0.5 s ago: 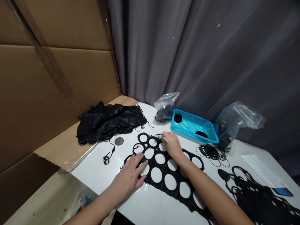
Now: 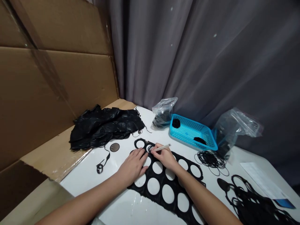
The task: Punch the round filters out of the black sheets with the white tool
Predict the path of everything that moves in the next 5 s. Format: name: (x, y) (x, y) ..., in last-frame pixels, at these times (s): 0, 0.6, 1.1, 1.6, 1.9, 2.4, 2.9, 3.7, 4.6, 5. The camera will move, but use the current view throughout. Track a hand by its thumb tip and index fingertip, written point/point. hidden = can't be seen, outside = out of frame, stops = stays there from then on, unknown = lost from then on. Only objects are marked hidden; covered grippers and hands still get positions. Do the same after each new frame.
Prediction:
white pen-shaped tool: (161, 148) (155, 161) (158, 133) (150, 143) (148, 156) (178, 134) (184, 159) (191, 163) (177, 116) (175, 129)
bunch of black rubber rings: (150, 149) (149, 148) (149, 137) (140, 144) (139, 144) (165, 138) (165, 169) (172, 171) (175, 123) (176, 122)
left hand: (147, 164)/(149, 153) (147, 165)/(149, 154) (145, 165)/(147, 154) (143, 164)/(144, 154) (142, 163)/(144, 155) (143, 159)/(146, 153) (169, 173)/(169, 161) (173, 170)/(171, 158) (136, 130)/(138, 129) (138, 158)/(141, 151)
right hand: (152, 150)/(154, 153) (155, 151)/(152, 152) (151, 136)/(153, 139) (142, 147)/(143, 149) (142, 148)/(141, 150) (165, 136)/(171, 140) (173, 165)/(177, 165) (181, 167)/(183, 167) (175, 120)/(175, 120) (162, 128)/(163, 131)

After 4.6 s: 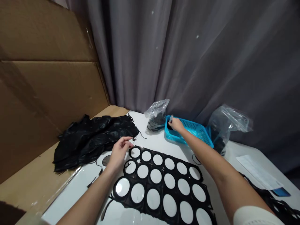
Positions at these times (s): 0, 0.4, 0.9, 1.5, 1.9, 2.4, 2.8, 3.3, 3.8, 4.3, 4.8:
white pen-shaped tool: (171, 119) (170, 134) (144, 148) (152, 135) (157, 151) (157, 153) (155, 161) (177, 141) (169, 157) (168, 158) (183, 145)
left hand: (130, 140)/(132, 138) (134, 171)/(138, 161) (136, 176)/(139, 164) (135, 175)/(138, 166) (143, 174)/(144, 161) (143, 175)/(145, 163) (142, 175)/(146, 163) (142, 173)/(145, 163) (152, 178)/(158, 165) stops
right hand: (169, 122)/(170, 123) (157, 134)/(158, 138) (136, 155)/(137, 155) (149, 135)/(148, 136) (149, 155)/(150, 157) (147, 158)/(148, 161) (147, 162)/(146, 164) (169, 140)/(168, 143) (160, 161)/(160, 164) (159, 161)/(160, 165) (179, 143)/(178, 145)

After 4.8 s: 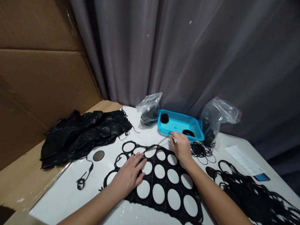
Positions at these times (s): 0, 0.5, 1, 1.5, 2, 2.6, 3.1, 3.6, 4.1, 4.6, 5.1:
white pen-shaped tool: (174, 139) (174, 153) (169, 165) (195, 148) (185, 156) (181, 166) (221, 144) (199, 159) (197, 164) (219, 153) (206, 181)
left hand: (141, 171)/(147, 160) (156, 174)/(161, 161) (154, 173)/(161, 161) (161, 172)/(163, 162) (167, 177)/(173, 164) (167, 177)/(172, 165) (170, 176)/(176, 164) (184, 194)/(191, 177) (183, 186)/(188, 172) (184, 199)/(188, 178) (180, 203)/(189, 187)
right hand: (170, 137)/(169, 139) (163, 157)/(163, 160) (161, 162)/(159, 163) (185, 147)/(184, 151) (175, 159)/(174, 160) (178, 158)/(176, 160) (210, 142)/(210, 146) (189, 159)/(190, 163) (186, 162)/(185, 164) (207, 153)/(207, 157) (193, 181)/(193, 184)

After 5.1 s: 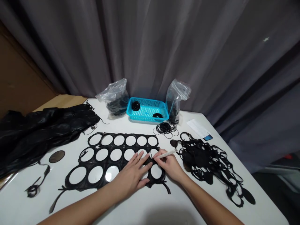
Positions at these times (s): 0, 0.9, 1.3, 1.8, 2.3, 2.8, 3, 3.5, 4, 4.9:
white pen-shaped tool: (166, 154) (164, 138) (153, 154) (152, 166) (144, 147) (139, 156) (137, 178) (137, 140) (126, 155) (122, 138)
left hand: (147, 178)/(154, 163) (140, 182)/(145, 163) (136, 183)/(143, 165) (137, 183)/(143, 165) (127, 183)/(131, 166) (125, 184)/(130, 166) (124, 184)/(130, 166) (117, 184)/(119, 166) (112, 186)/(115, 168) (104, 185)/(103, 168)
right hand: (156, 157)/(156, 160) (157, 140)/(159, 144) (143, 159)/(143, 162) (149, 155)/(145, 156) (134, 154)/(136, 156) (130, 163)/(130, 167) (131, 166)/(128, 168) (128, 144)/(132, 148) (116, 163)/(116, 165) (112, 145)/(115, 148)

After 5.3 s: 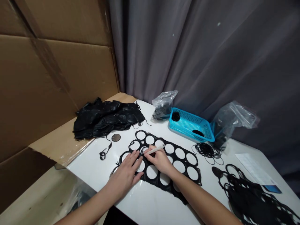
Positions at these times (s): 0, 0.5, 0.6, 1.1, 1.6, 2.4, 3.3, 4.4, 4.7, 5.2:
white pen-shaped tool: (155, 150) (156, 147) (173, 133) (223, 148) (152, 144) (139, 153) (143, 156) (160, 139) (153, 162) (151, 167)
left hand: (141, 171)/(144, 157) (141, 171)/(144, 158) (141, 171)/(144, 158) (138, 167)/(138, 152) (134, 169)/(136, 156) (133, 167)/(135, 155) (125, 179)/(129, 171) (121, 178)/(127, 170) (132, 186)/(137, 175) (133, 187)/(138, 175)
right hand: (146, 153)/(147, 156) (154, 144)/(152, 146) (166, 132)/(165, 135) (209, 144)/(213, 150) (142, 147)/(143, 150) (134, 152)/(133, 155) (133, 162)/(132, 165) (151, 139)/(150, 142) (144, 167)/(144, 172) (141, 170)/(142, 175)

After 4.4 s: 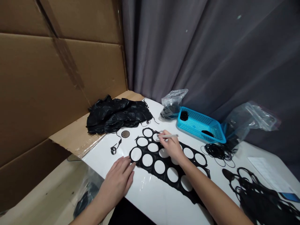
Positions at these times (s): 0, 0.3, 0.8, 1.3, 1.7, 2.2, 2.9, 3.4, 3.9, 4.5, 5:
white pen-shaped tool: (169, 136) (162, 159) (160, 163) (181, 143) (196, 152) (174, 167) (169, 180) (206, 157) (190, 174) (186, 179) (228, 151)
left hand: (132, 171)/(137, 164) (142, 179)/(147, 169) (142, 180)/(147, 170) (142, 178)/(148, 171) (146, 172)/(147, 172) (153, 184)/(158, 174) (153, 184)/(159, 174) (155, 181)/(160, 176) (163, 188)/(172, 181) stops
right hand: (160, 136)/(159, 139) (153, 163)/(153, 167) (150, 166)/(151, 170) (171, 142)/(171, 145) (182, 148)/(180, 151) (163, 170)/(163, 173) (161, 175)/(159, 178) (191, 153)/(190, 156) (177, 174)/(177, 178) (176, 177)/(177, 183) (211, 146)/(214, 153)

